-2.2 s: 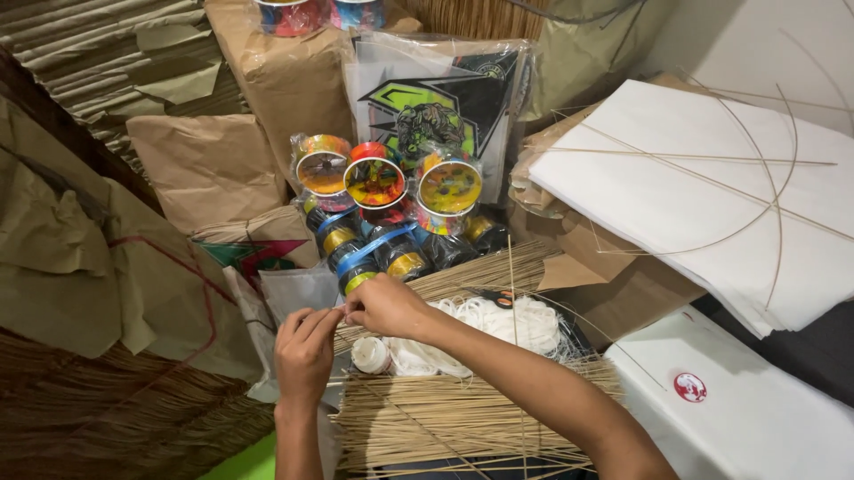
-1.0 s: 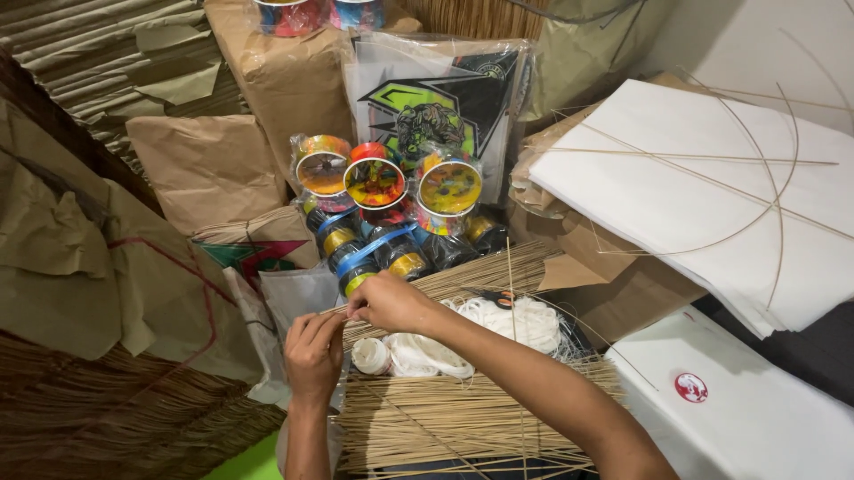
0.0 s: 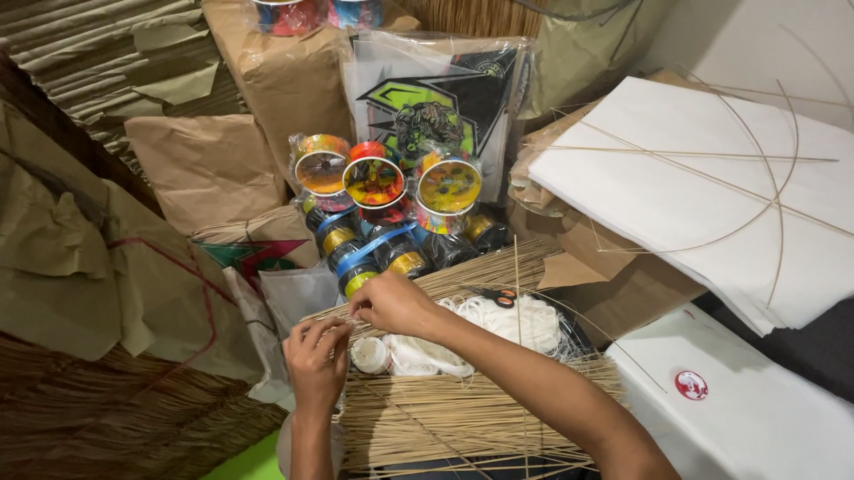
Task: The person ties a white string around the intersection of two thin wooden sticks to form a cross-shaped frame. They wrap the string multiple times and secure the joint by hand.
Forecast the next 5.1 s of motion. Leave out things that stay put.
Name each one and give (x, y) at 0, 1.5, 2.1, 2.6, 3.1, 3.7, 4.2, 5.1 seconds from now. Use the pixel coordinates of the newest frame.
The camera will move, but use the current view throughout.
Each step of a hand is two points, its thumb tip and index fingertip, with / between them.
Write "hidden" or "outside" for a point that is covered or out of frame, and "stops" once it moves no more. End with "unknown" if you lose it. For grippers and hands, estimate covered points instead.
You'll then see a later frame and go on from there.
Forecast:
left hand: (349, 330)/(349, 329) (345, 312)/(347, 310) (359, 330)/(363, 329) (348, 318)/(352, 317) (357, 329)/(362, 330) (351, 314)/(356, 311) (357, 323)/(361, 324) (359, 322)/(364, 324)

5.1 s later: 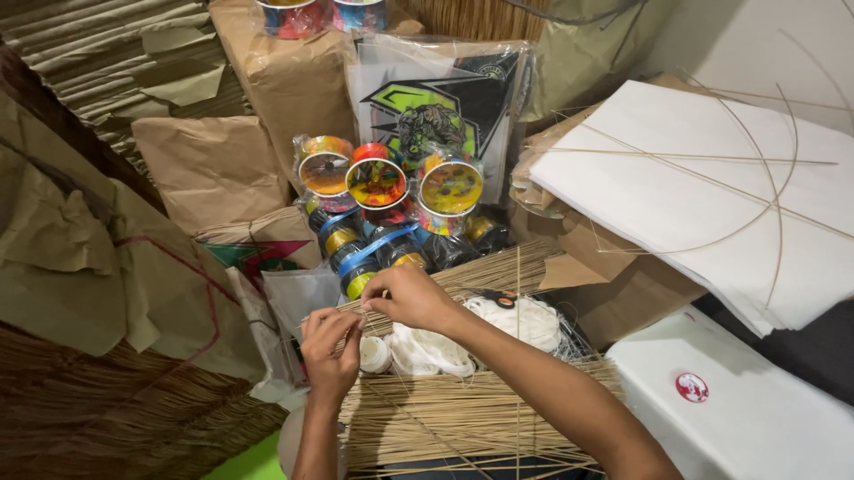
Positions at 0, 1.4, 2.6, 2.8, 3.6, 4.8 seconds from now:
piece of white string: (363, 315) (355, 309) (358, 306) (360, 307) (359, 303) (366, 294)
left hand: (361, 320)/(365, 322) (353, 313)/(357, 311) (355, 306)/(359, 310) (359, 309)/(362, 310) (357, 303)/(360, 308) (365, 294)/(366, 295)

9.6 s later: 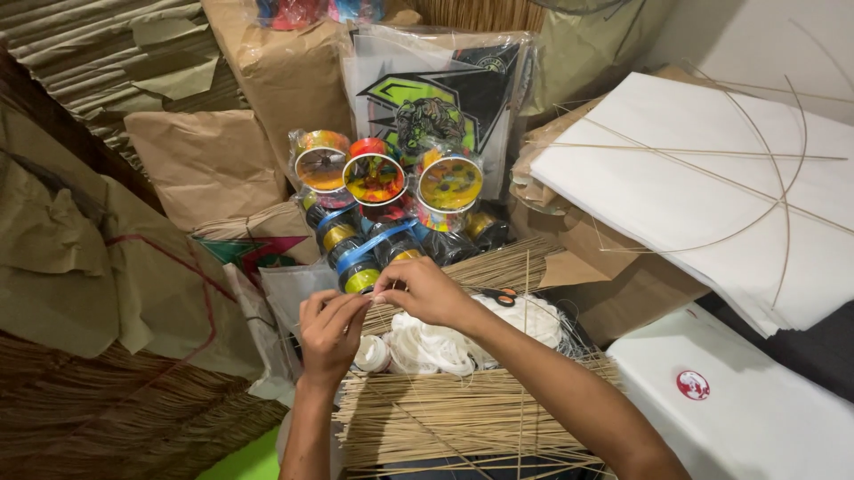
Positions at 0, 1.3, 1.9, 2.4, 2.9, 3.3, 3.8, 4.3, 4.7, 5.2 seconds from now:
left hand: (368, 300)/(370, 300) (365, 296)/(369, 296) (356, 304)/(367, 297) (365, 300)/(367, 303) (371, 302)/(375, 298) (371, 306)/(374, 298) (368, 318)/(366, 306) (372, 305)/(374, 301) (368, 304)/(372, 302) (362, 307)/(367, 304)

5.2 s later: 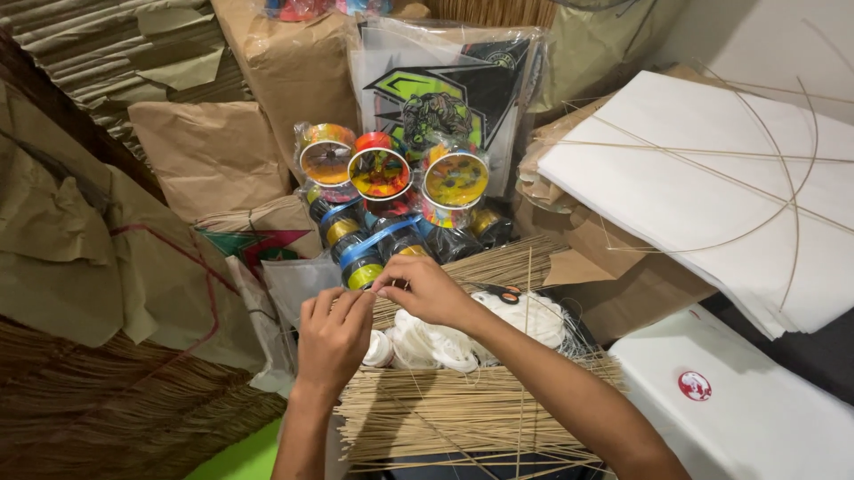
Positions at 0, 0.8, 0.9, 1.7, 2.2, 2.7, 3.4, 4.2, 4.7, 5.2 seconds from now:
left hand: (367, 301)/(372, 299) (369, 296)/(371, 293) (369, 296)/(372, 293) (350, 291)/(355, 290) (372, 350)/(370, 345) (349, 368)/(374, 324) (372, 349)/(367, 302) (361, 332)/(362, 308) (365, 314)/(361, 297) (370, 298)/(367, 284)

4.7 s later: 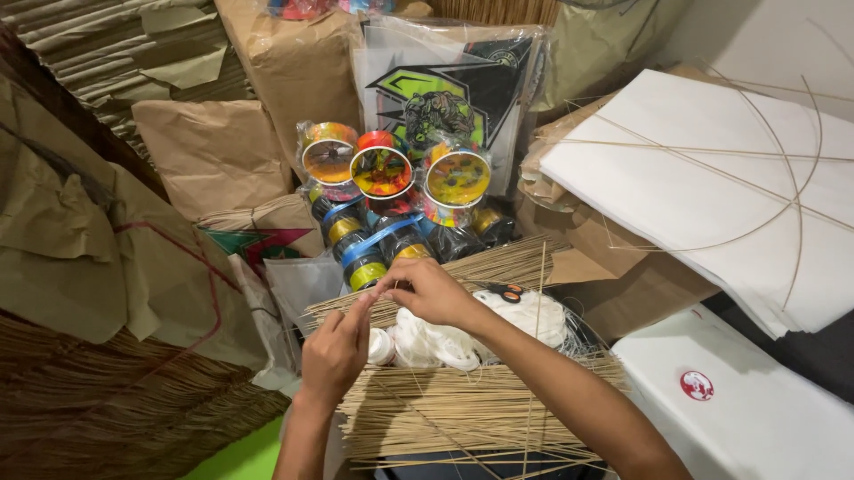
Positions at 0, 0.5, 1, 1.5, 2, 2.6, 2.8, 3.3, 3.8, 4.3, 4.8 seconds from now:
left hand: (368, 312)/(363, 295) (372, 297)/(369, 282) (375, 300)/(369, 283) (374, 304)/(376, 288) (367, 288)/(373, 286) (367, 300)/(374, 298) (370, 302)/(373, 299) (378, 305)/(380, 300) (374, 303)/(379, 299) (377, 301)/(378, 309) (365, 302)/(366, 290)

